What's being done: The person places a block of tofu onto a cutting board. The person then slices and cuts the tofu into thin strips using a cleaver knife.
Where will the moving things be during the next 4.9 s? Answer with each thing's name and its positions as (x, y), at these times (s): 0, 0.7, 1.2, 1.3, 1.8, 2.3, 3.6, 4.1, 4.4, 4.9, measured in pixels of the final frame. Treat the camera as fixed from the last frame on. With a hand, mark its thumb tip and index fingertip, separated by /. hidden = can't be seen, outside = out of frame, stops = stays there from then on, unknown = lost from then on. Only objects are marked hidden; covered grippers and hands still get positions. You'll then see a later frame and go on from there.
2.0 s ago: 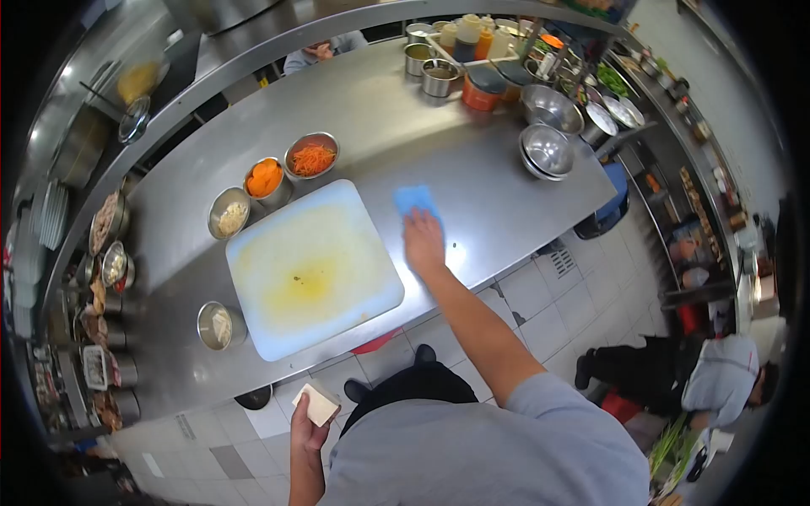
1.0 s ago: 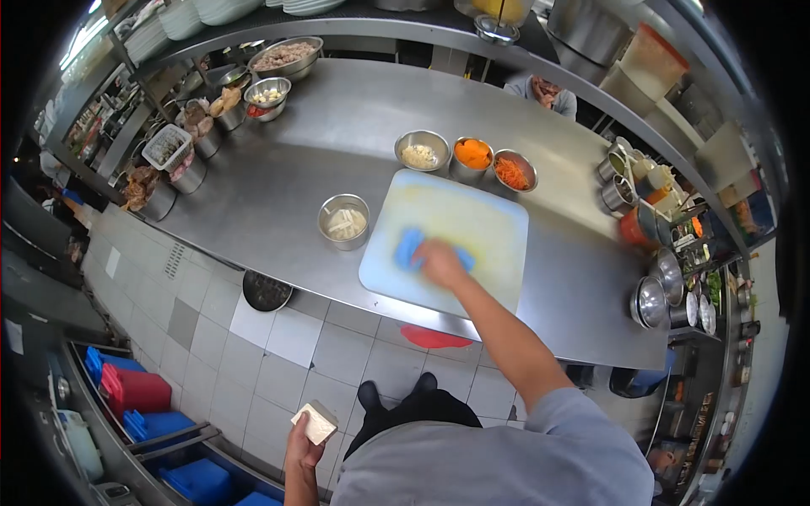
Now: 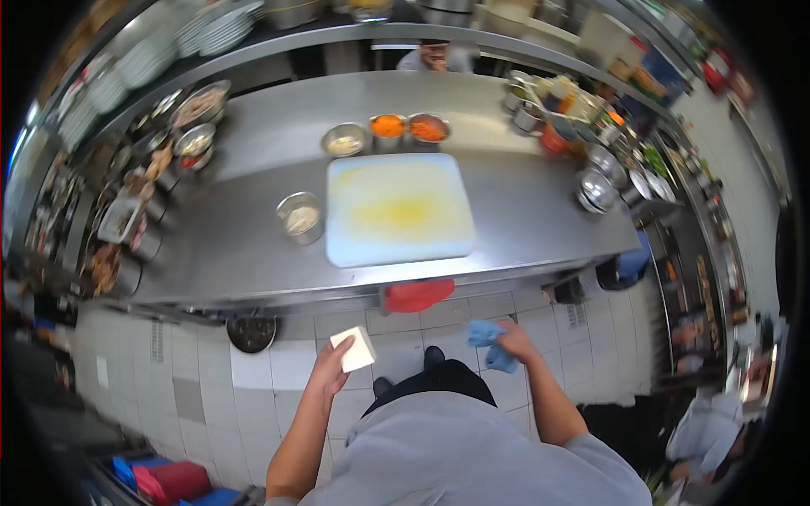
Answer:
white tofu block: (353, 349) (396, 220) stops
blue cloth: (491, 344) (576, 237) stops
shallow steel bowl: (596, 190) (596, 190) (594, 192) (597, 187) (542, 188) (526, 175) (538, 188) (540, 198) (539, 199) (544, 194)
cylindrical steel cup: (300, 216) (300, 216) (300, 216) (300, 216) (301, 214) (371, 177) (568, 194) (562, 188) (570, 164) (583, 183)
white food strips: (301, 220) (301, 220) (301, 220) (301, 220) (304, 214) (375, 177) (554, 198) (538, 201) (535, 204) (543, 195)
left hand: (349, 338)/(351, 333) (407, 212)/(394, 206) (351, 231)/(336, 227) (328, 238)/(309, 232) (313, 225)/(299, 235) (376, 205)/(356, 197) (528, 196)/(514, 178) (532, 204)/(517, 186) (534, 206)/(519, 189) (534, 199)/(521, 191)
right hand: (494, 342)/(487, 332) (583, 226)/(589, 216) (607, 201)/(609, 207) (611, 197)/(612, 202) (561, 199)/(560, 203) (536, 216)/(529, 211) (584, 185)/(570, 186) (567, 182)/(569, 170) (569, 173)/(575, 144) (588, 179)/(590, 172)

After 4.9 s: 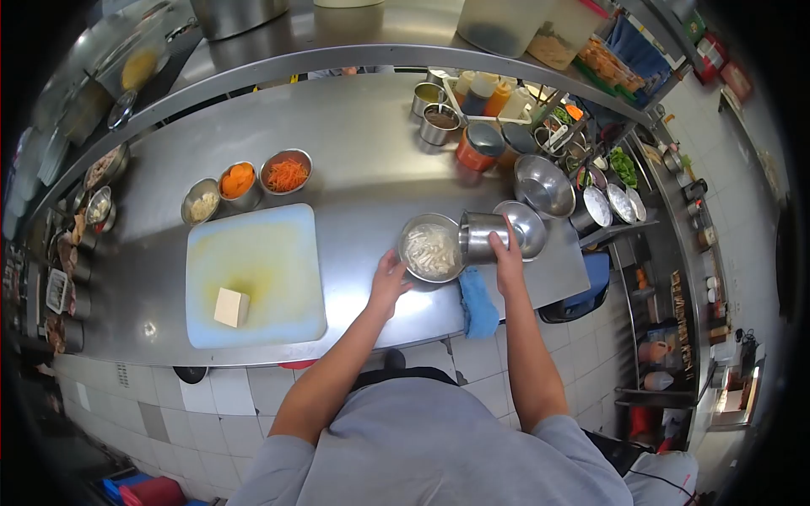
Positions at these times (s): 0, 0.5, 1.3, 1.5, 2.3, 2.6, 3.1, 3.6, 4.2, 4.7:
cylindrical steel cup: (483, 238) (424, 293) (452, 243) (473, 243) (526, 399) (525, 380) (464, 262) (485, 234) (396, 311) (369, 276)
left hand: (406, 264)/(395, 249) (403, 323)/(391, 276) (397, 247)/(394, 231) (413, 244)/(417, 231) (520, 386)/(524, 383) (518, 374)/(520, 370) (438, 271)/(442, 260) (429, 259)/(430, 253) (375, 329)/(374, 333) (340, 336)/(341, 326)
right hand: (491, 234)/(501, 216) (464, 265)/(424, 265) (454, 252)/(478, 214) (486, 240)/(494, 226) (546, 425)/(540, 395) (547, 402)/(542, 379) (476, 267)/(485, 245) (511, 236)/(498, 225) (426, 298)/(404, 304) (447, 314)/(457, 296)

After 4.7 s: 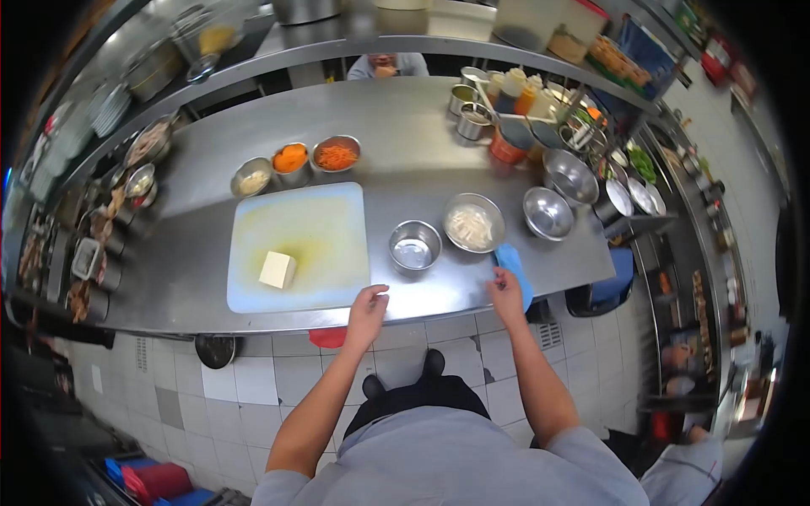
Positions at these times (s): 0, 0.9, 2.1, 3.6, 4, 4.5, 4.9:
box wrapped in red plastic bag: (328, 338) (328, 338) (328, 338) (345, 342) (334, 351) (356, 372) (362, 363)
steel pot of eggs: hidden hidden (394, 303) (394, 303) (386, 292) (413, 282) (424, 276)
left hand: (386, 297)/(387, 289) (400, 319)/(400, 316) (337, 366)/(324, 353) (325, 346)/(328, 339) (331, 355)/(332, 345) (344, 367)/(348, 357) (346, 350)/(352, 341)
right hand: (485, 284)/(494, 269) (432, 423)/(430, 427) (367, 494)/(366, 491) (397, 355)/(405, 338) (388, 304)/(402, 297) (414, 294)/(425, 289) (425, 286)/(434, 277)

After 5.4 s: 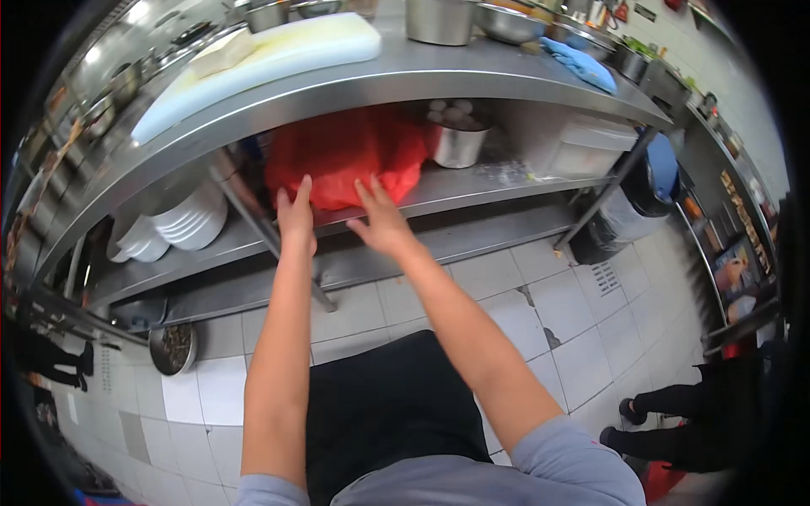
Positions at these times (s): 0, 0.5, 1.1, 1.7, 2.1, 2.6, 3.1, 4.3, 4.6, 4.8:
white tofu block: (223, 53) (223, 53) (223, 53) (223, 53) (223, 53) (223, 53) (223, 53) (261, 21) (253, 23) (252, 15)
box wrapped in red plastic bag: (346, 158) (342, 159) (321, 163) (321, 163) (321, 163) (321, 163) (321, 163) hidden hidden hidden
cleaver with black handle: hidden hidden hidden (223, 193) (201, 219) (172, 347) hidden outside outside outside
left hand: (302, 183)/(291, 180) (247, 213)/(247, 210) (253, 209)/(247, 212) (229, 212)/(228, 216) (182, 260)/(176, 236) (117, 442)/(140, 425) unknown
right hand: (349, 224)/(358, 177) (343, 235)/(359, 179) (342, 232)/(358, 178) (344, 223)/(359, 179) (350, 194)/(366, 178) (276, 493)/(269, 466) unknown

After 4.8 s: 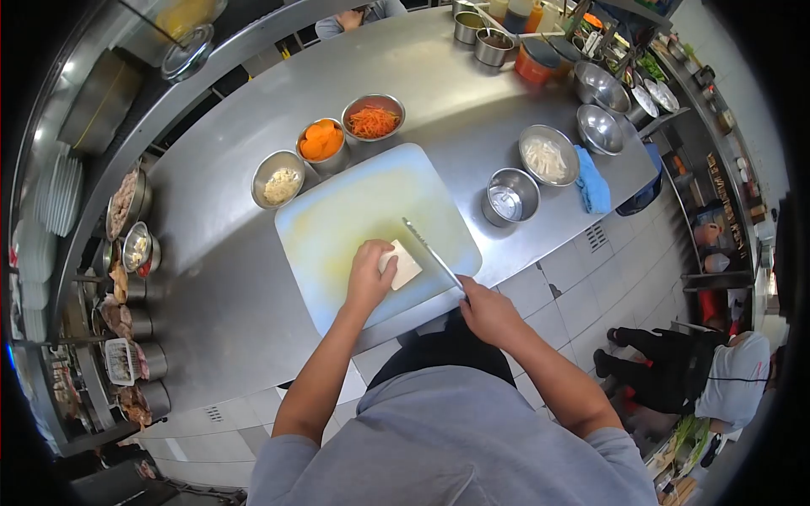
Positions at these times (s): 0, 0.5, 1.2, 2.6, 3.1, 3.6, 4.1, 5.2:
cleaver with black handle: (432, 254) (412, 261) (410, 258) (420, 270) (421, 271) (413, 253) (410, 261) (406, 258)
left hand: (395, 259)/(389, 248) (399, 265)/(390, 248) (398, 264)/(390, 245) (409, 246)/(402, 244) (410, 248)/(405, 247) (386, 229)/(383, 216) (396, 262)/(388, 247) (396, 261)/(389, 249)
right hand: (463, 304)/(460, 279) (454, 315)/(448, 287) (448, 316)/(444, 288) (447, 301)/(438, 279) (449, 300)/(438, 281) (449, 301)/(440, 278) (448, 315)/(443, 287) (443, 304)/(436, 283)

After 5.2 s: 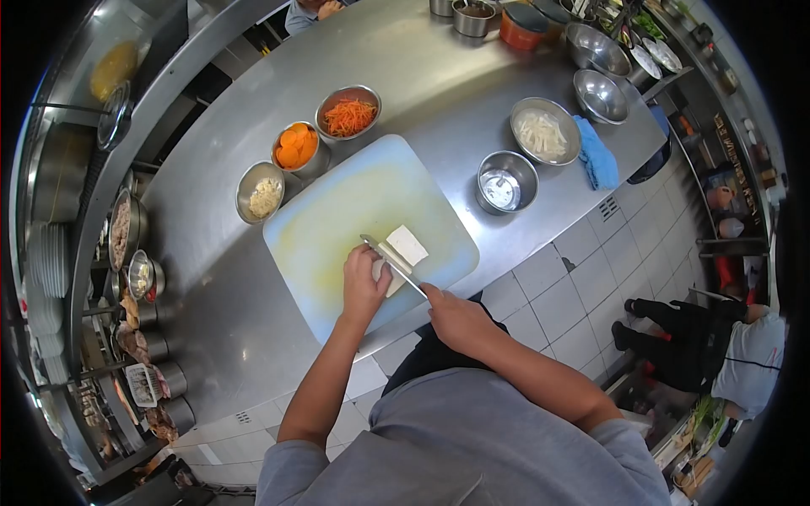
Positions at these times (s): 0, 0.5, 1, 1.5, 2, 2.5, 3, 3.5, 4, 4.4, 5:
cleaver with black handle: (394, 264) (408, 279) (408, 280) (407, 278) (395, 262) (391, 264) (386, 265) (390, 266) (405, 284) (405, 281) (385, 271)
left hand: (386, 266)/(377, 255) (388, 257)/(384, 251) (395, 255)/(389, 254) (395, 256)/(390, 253) (361, 254)/(354, 242) (384, 274)/(373, 254) (383, 272)/(374, 259) (380, 271)/(372, 257) (399, 262)/(387, 259) (398, 264)/(393, 255) (373, 280)/(362, 262)

